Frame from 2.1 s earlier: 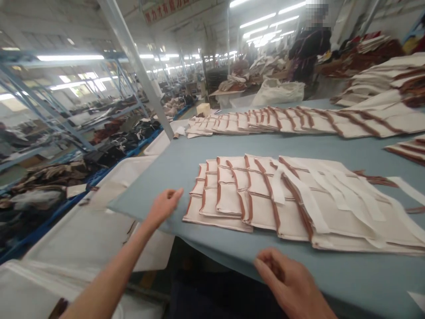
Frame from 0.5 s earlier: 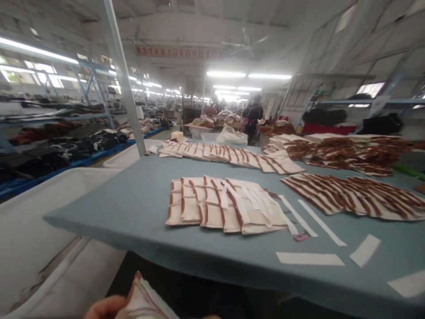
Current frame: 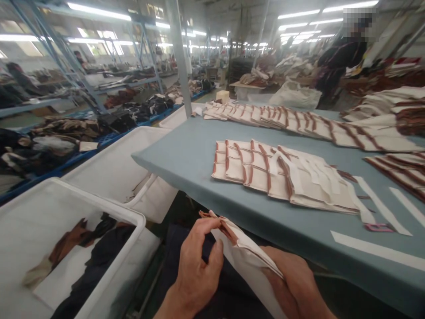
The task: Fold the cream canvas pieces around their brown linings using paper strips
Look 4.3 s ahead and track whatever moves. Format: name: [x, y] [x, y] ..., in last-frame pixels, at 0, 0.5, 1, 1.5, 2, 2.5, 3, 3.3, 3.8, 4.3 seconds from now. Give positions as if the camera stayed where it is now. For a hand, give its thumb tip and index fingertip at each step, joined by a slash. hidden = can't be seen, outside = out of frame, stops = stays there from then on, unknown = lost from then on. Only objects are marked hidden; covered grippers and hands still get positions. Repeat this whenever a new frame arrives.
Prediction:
cream canvas piece with brown lining: [244, 255] [244, 264] [251, 282] [249, 280] [246, 283] [248, 284] [249, 284] [242, 284] [219, 270] [226, 262]
left hand: [215, 240]/[223, 226] [233, 245]/[235, 261] [238, 259]/[238, 277] [234, 255]/[236, 272] [236, 254]/[233, 268] [236, 257]/[238, 272] [243, 254]/[237, 270] [236, 256]/[236, 271] [219, 270]/[214, 290] [218, 257]/[221, 277]
right hand: [262, 266]/[251, 264] [251, 265]/[246, 263] [242, 257]/[245, 262] [235, 246]/[244, 261] [239, 247]/[241, 259] [245, 252]/[244, 260] [241, 252]/[246, 265] [241, 259]/[240, 263] [224, 281]/[226, 300] [233, 278]/[239, 296]

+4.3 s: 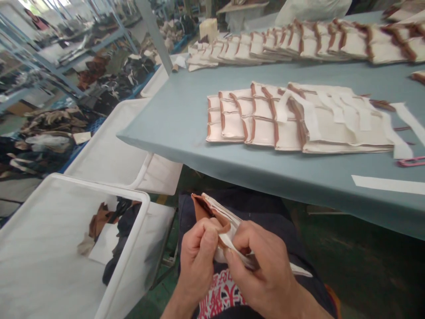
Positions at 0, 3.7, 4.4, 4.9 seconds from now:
cream canvas piece with brown lining: [224, 230] [228, 196] [224, 256] [229, 261]
white paper strip: [310, 118] [270, 141] [238, 211] [242, 216]
left hand: [213, 228]/[221, 244] [227, 182]/[227, 202] [225, 222]/[232, 218] [221, 215]/[219, 237]
right hand: [233, 245]/[241, 263] [272, 141]/[268, 154] [229, 195]/[236, 215] [231, 211]/[235, 225]

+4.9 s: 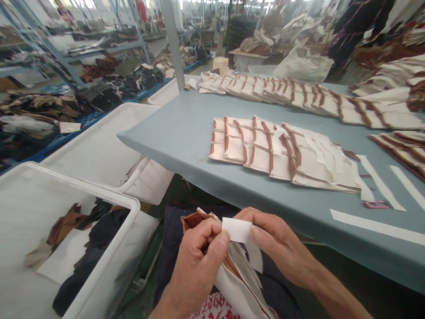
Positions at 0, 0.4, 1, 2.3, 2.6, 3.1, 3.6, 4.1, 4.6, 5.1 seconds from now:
cream canvas piece with brown lining: [234, 279] [233, 270] [219, 256] [227, 241] [231, 237] [224, 236] [228, 244] [243, 276] [246, 276] [237, 263]
white paper strip: [244, 236] [241, 235] [234, 258] [236, 240] [241, 239] [246, 245] [245, 265] [255, 278] [266, 310] [250, 295]
left hand: [229, 232]/[223, 255] [210, 226]/[217, 236] [216, 244]/[222, 261] [220, 227]/[232, 231] [229, 228]/[236, 242] [227, 238]/[238, 249] [232, 241]/[233, 258] [236, 227]/[233, 248] [235, 246]/[239, 265] [219, 236]/[234, 241]
right hand: [242, 229]/[240, 244] [233, 218]/[236, 232] [231, 248]/[233, 267] [238, 224]/[234, 232] [236, 226]/[234, 235] [235, 234]/[240, 244] [232, 237]/[239, 249] [248, 216]/[249, 229] [237, 256]/[260, 249] [242, 236]/[251, 245]

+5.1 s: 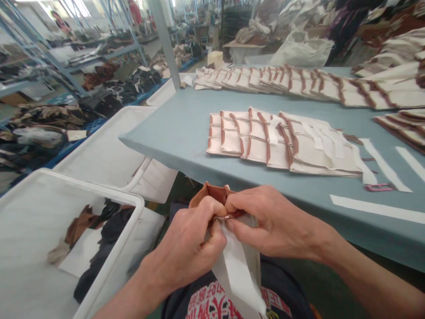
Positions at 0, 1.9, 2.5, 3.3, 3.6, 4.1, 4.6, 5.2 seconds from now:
cream canvas piece with brown lining: [227, 244] [246, 210] [248, 250] [241, 229] [240, 245] [231, 245] [230, 248] [229, 249]
white paper strip: [238, 270] [244, 243] [244, 280] [202, 244] [202, 263] [189, 242] hidden hidden
right hand: [233, 220]/[241, 227] [250, 233]/[257, 234] [254, 233]/[259, 249] [263, 204]/[266, 215] [244, 207]/[259, 217] [238, 209]/[252, 212] [241, 211]/[250, 218] [234, 216]/[247, 222]

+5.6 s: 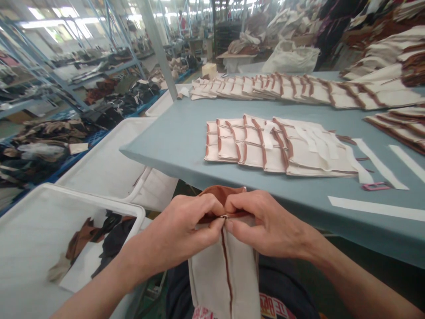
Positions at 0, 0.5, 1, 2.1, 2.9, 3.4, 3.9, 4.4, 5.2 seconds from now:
cream canvas piece with brown lining: [224, 261] [221, 257] [225, 254] [235, 264] [224, 255] [254, 263] [239, 258] [241, 252] [249, 263]
left hand: [215, 218]/[220, 227] [208, 216]/[218, 222] [214, 221]/[219, 229] [239, 224]/[220, 244] [196, 217]/[178, 237] [228, 234]/[222, 222] [243, 233]/[232, 240] [228, 222]/[219, 237] [233, 227]/[232, 238]
right hand: [231, 222]/[243, 229] [226, 219]/[236, 224] [225, 225]/[232, 228] [245, 231]/[248, 240] [253, 228]/[262, 236] [245, 227]/[262, 234] [237, 228]/[254, 230] [242, 231]/[248, 234] [237, 240]/[257, 238]

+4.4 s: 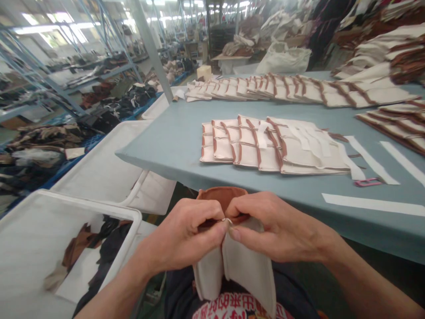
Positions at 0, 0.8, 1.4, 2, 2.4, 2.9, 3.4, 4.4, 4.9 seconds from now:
cream canvas piece with brown lining: [232, 253] [239, 263] [240, 254] [226, 260] [224, 264] [231, 262] [233, 250] [241, 254] [242, 251]
left hand: [220, 223]/[210, 239] [223, 227]/[222, 239] [219, 226]/[230, 223] [215, 226]/[218, 240] [228, 242]/[224, 249] [207, 248]/[188, 262] [204, 228]/[208, 226] [235, 222]/[233, 241] [236, 219]/[234, 242]
right hand: [234, 231]/[240, 234] [228, 241]/[247, 238] [232, 211]/[240, 229] [228, 227]/[233, 240] [236, 235]/[238, 246] [240, 236]/[250, 232] [231, 245]/[251, 242] [236, 232]/[249, 230] [237, 227]/[254, 231]

